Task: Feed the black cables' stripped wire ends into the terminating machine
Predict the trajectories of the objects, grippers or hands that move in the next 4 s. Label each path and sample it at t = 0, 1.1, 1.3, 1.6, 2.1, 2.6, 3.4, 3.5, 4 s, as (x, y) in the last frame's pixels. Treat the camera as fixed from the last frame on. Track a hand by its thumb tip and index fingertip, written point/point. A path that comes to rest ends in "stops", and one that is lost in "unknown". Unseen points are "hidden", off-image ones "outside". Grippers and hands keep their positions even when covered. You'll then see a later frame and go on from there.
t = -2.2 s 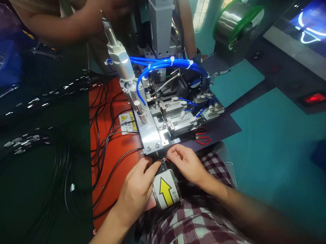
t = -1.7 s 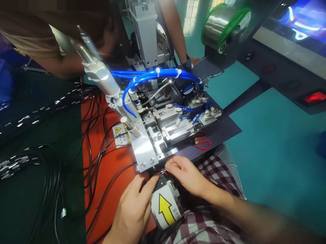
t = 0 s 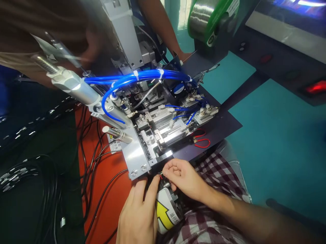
black cable with stripped ends: (161, 174) (160, 174) (160, 175) (101, 243) outside outside outside outside outside
left hand: (147, 198)/(158, 176) (149, 196)/(158, 178) (151, 195)/(158, 177) (149, 194)/(157, 180) (150, 196)/(158, 181) (139, 195)/(145, 186) (137, 197)/(144, 187) (137, 197)/(144, 186) (145, 199)/(154, 181)

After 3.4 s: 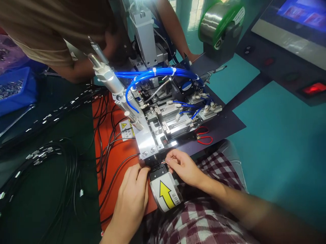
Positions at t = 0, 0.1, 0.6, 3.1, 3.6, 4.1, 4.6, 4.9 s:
black cable with stripped ends: hidden hidden hidden outside outside (98, 225) (102, 214) (102, 215)
left hand: (145, 176)/(151, 169) (144, 176)/(151, 169) (152, 178)/(160, 165) outside outside (169, 224)/(173, 213) (165, 195)/(165, 183) (165, 199)/(165, 184)
right hand: (165, 159)/(167, 163) (165, 159)/(167, 163) (164, 159)/(167, 162) (165, 242)/(154, 231) unknown

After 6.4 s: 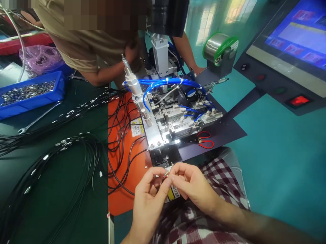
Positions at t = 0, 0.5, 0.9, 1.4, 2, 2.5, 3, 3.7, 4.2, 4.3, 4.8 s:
black cable with stripped ends: (120, 183) (118, 181) (116, 181) (117, 176) (118, 178) stops
left hand: (172, 177)/(167, 176) (166, 175)/(167, 176) (166, 183)/(166, 183) (160, 171)/(163, 180) (166, 173)/(165, 182) stops
right hand: (167, 175)/(172, 181) (169, 174)/(172, 179) (173, 182)/(173, 188) (160, 178)/(166, 185) (170, 173)/(170, 176) (167, 176)/(169, 178) (168, 176)/(170, 179) (166, 177)/(169, 178) (166, 175)/(169, 177) (166, 175)/(169, 178) (169, 176)/(170, 176)

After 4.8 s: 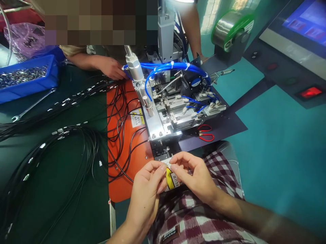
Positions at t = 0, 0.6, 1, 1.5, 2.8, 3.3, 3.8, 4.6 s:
black cable with stripped ends: (119, 167) (119, 167) (122, 167) (123, 150) stops
left hand: (167, 163)/(167, 171) (170, 168)/(170, 170) (171, 167)/(169, 173) (161, 158)/(167, 156) (159, 155)/(165, 149) (159, 155)/(165, 149) (160, 158)/(166, 149) (158, 158)/(165, 150)
right hand: (170, 166)/(170, 166) (171, 165)/(177, 172) (172, 168)/(178, 174) (171, 148)/(175, 152) (169, 145)/(172, 149) stops

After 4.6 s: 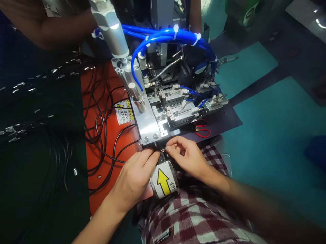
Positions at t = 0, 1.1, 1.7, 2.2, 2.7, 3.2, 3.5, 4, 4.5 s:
right hand: (167, 148)/(167, 149) (166, 147)/(168, 153) (165, 147)/(166, 150) (167, 149)/(169, 156) (166, 149)/(168, 153) stops

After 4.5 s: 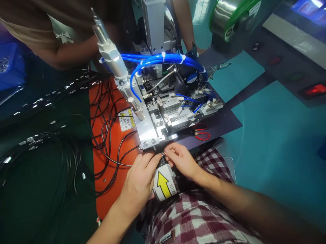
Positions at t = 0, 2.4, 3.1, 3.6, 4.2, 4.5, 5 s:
black cable with stripped ends: hidden (36, 223) outside (86, 224) (90, 212) (92, 207) (94, 207)
left hand: (155, 165)/(162, 155) outside (136, 221)/(137, 190) (164, 187)/(165, 169) (169, 179)/(169, 171) (170, 179)/(168, 173) (164, 174)/(168, 170)

